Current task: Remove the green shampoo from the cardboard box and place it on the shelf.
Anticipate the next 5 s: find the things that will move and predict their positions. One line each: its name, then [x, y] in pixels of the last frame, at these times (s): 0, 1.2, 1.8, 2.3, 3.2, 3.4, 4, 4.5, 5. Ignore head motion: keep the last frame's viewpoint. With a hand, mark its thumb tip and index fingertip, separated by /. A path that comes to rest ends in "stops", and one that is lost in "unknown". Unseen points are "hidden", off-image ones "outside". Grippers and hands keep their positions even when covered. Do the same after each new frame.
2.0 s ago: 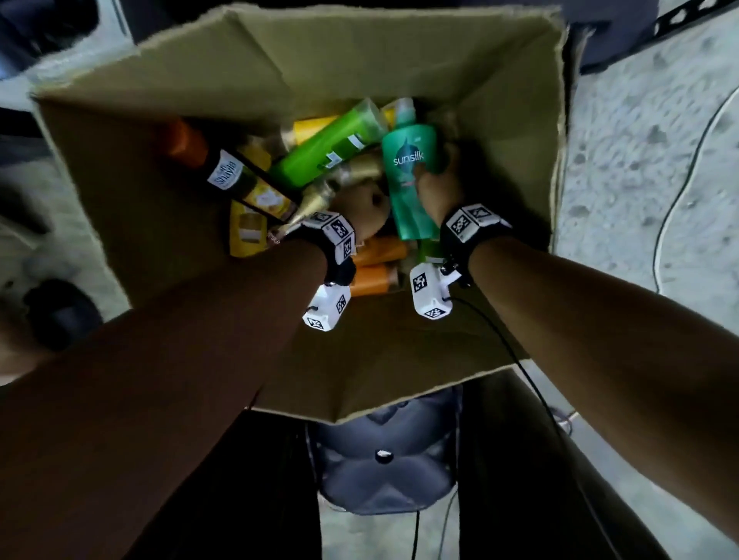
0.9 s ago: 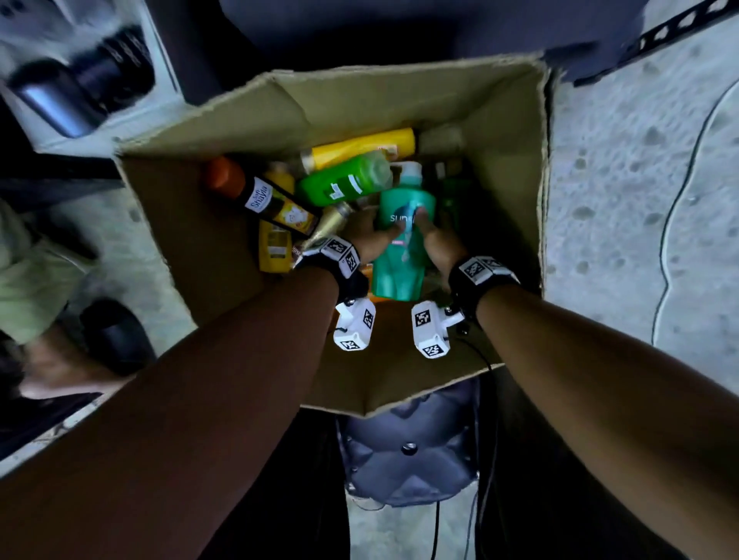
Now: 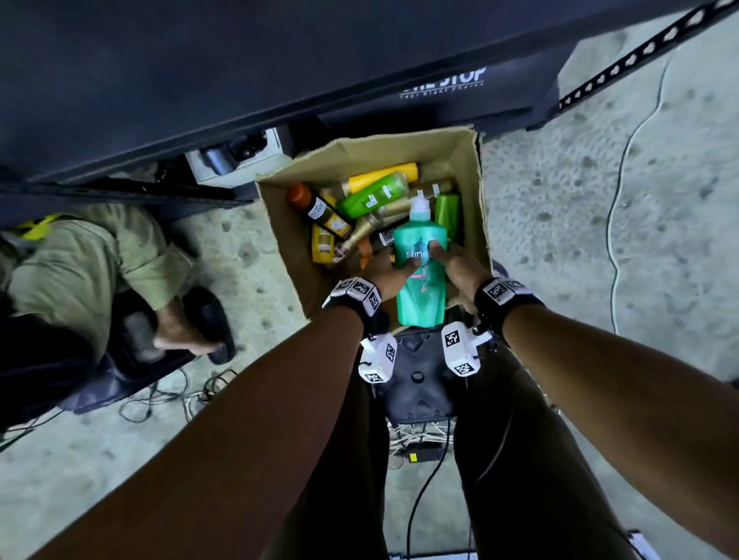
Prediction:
teal green Sunsilk pump bottle: [420, 268] [567, 313] hidden hidden hidden hidden hidden hidden hidden
left hand: [419, 258]/[407, 248] [581, 278]/[511, 231] unknown
right hand: [430, 241]/[424, 248] [647, 236]/[592, 225] unknown

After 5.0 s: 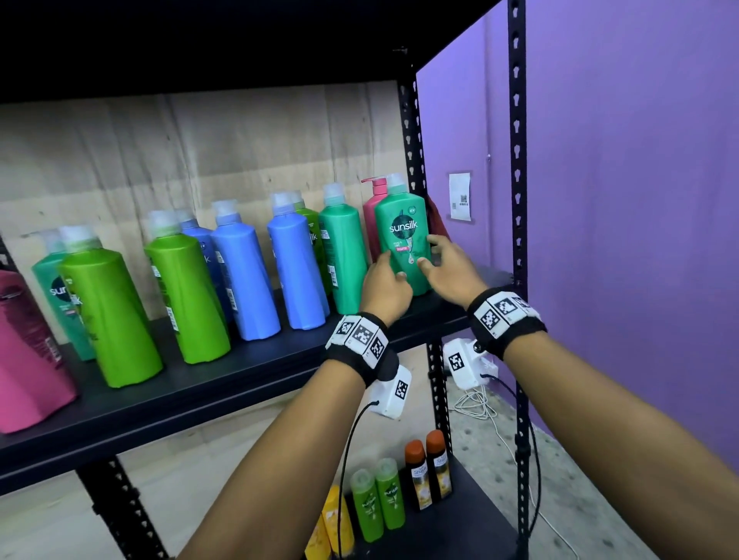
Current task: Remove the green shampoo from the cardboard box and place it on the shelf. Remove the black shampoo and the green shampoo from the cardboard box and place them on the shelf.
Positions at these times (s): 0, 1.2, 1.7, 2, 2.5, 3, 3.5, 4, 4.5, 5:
left hand: [400, 274]/[392, 253] [345, 510]/[339, 521] outside outside outside outside outside outside outside outside
right hand: [420, 260]/[426, 238] [386, 504]/[390, 514] outside outside outside outside outside outside outside outside

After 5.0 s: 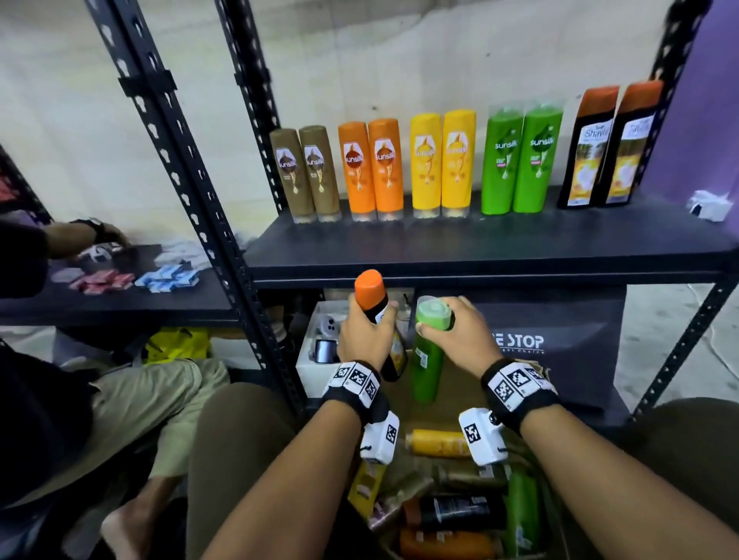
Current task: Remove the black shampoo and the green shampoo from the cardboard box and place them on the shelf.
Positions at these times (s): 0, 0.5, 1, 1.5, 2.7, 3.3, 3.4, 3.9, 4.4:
black shampoo bottle with orange cap: [380, 323] [333, 244] [296, 205] [295, 204] [283, 194] stops
green shampoo bottle with clear cap: [430, 349] [388, 248] [349, 202] [343, 204] [321, 189] stops
left hand: [394, 303]/[375, 301] [349, 214]/[324, 212] [309, 178]/[284, 172] [314, 208]/[292, 207] [300, 206]/[278, 203] [304, 240]/[287, 234] [314, 244]/[306, 240] [387, 291]/[386, 299] [430, 399]/[418, 404]
right hand: [419, 327]/[432, 309] [377, 209]/[387, 188] [332, 164]/[350, 148] [328, 174]/[347, 154] [320, 209]/[334, 187] [339, 241]/[343, 231] [353, 245]/[352, 243] [432, 305]/[429, 311] [470, 407]/[472, 419]

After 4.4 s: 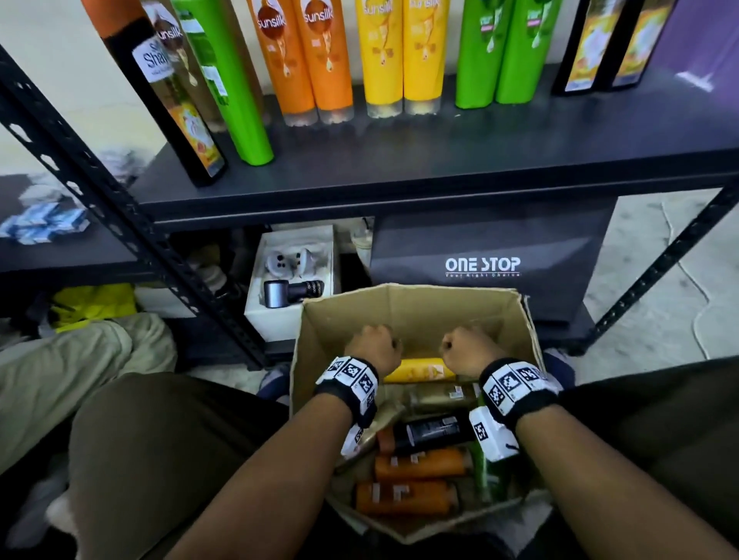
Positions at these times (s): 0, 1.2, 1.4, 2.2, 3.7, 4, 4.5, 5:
black shampoo bottle with orange cap: [427, 433] [434, 425] [429, 426] [411, 421] [389, 358] [365, 314] [321, 239] [260, 109]
green shampoo bottle with clear cap: [490, 468] [467, 389] [461, 393] [466, 409] [437, 347] [411, 313] [373, 229] [344, 69]
left hand: [399, 341]/[386, 346] [417, 443]/[407, 423] [408, 442]/[402, 430] [409, 406]/[395, 407] [396, 348]/[381, 341] [375, 294]/[358, 282] [340, 200]/[322, 189] [278, 19]/[247, 28]
right hand: [444, 347]/[446, 357] [462, 447]/[463, 450] [467, 444]/[482, 451] [464, 407]/[475, 394] [422, 333]/[442, 319] [398, 291]/[417, 285] [372, 199]/[391, 189] [331, 14]/[362, 2]

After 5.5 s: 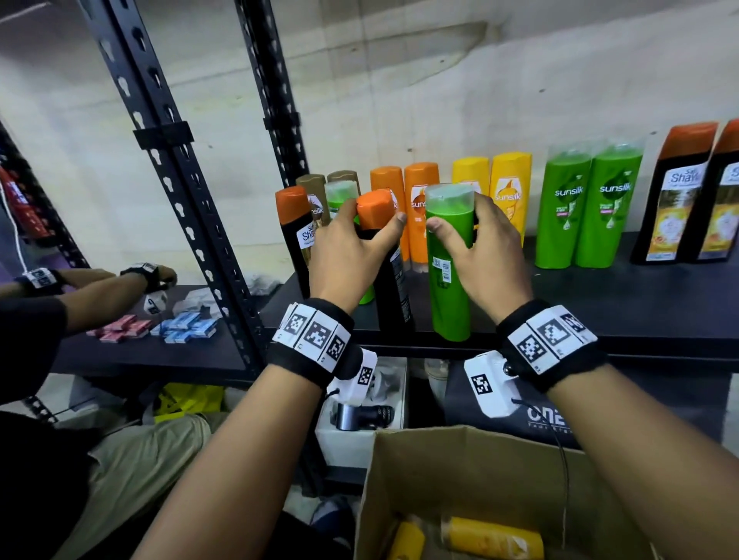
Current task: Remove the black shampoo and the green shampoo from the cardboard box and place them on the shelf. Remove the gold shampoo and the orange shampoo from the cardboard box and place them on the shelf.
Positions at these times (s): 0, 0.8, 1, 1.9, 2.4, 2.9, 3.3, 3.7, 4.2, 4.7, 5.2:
black shampoo bottle with orange cap: [387, 266] [388, 250] stops
green shampoo bottle with clear cap: [450, 262] [444, 256] [434, 246] [429, 236] [428, 238] [428, 238] [428, 238] [428, 238] [428, 238] hidden hidden
left hand: [401, 209]/[373, 215] [410, 270]/[377, 266] [409, 264]/[371, 256] [406, 290]/[380, 276] [403, 316]/[380, 294] [442, 384]/[437, 388] [445, 464]/[437, 470] [440, 516]/[423, 522] outside/[421, 559] outside outside
right hand: [433, 216]/[455, 203] [433, 271]/[455, 247] [423, 258]/[444, 241] [429, 276]/[442, 262] [443, 299]/[451, 274] [475, 371]/[473, 377] [493, 475]/[491, 486] [509, 546]/outside outside outside outside

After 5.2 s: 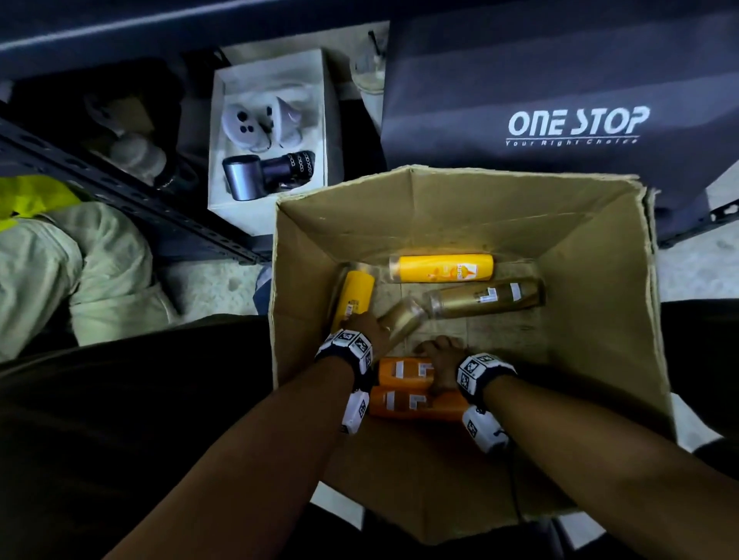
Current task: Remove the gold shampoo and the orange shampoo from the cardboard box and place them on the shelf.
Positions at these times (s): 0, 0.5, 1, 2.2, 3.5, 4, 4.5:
gold shampoo bottle: [394, 326] [395, 325] [397, 325] [410, 299] [408, 315] [407, 299] [407, 263]
orange shampoo bottle: [420, 373] [432, 363] [466, 321] [463, 321] [465, 325] [483, 312] [506, 297]
left hand: [391, 325]/[375, 340] [391, 330]/[377, 344] [398, 351]/[387, 324] [431, 302]/[423, 291] [431, 317]/[397, 305] [435, 276]/[408, 270] [448, 233]/[427, 225]
right hand: [429, 397]/[419, 348] [433, 380]/[439, 341] [448, 336]/[471, 297] [457, 316]/[477, 292] [448, 299]/[474, 296] [468, 264]/[475, 273] [503, 228]/[483, 236]

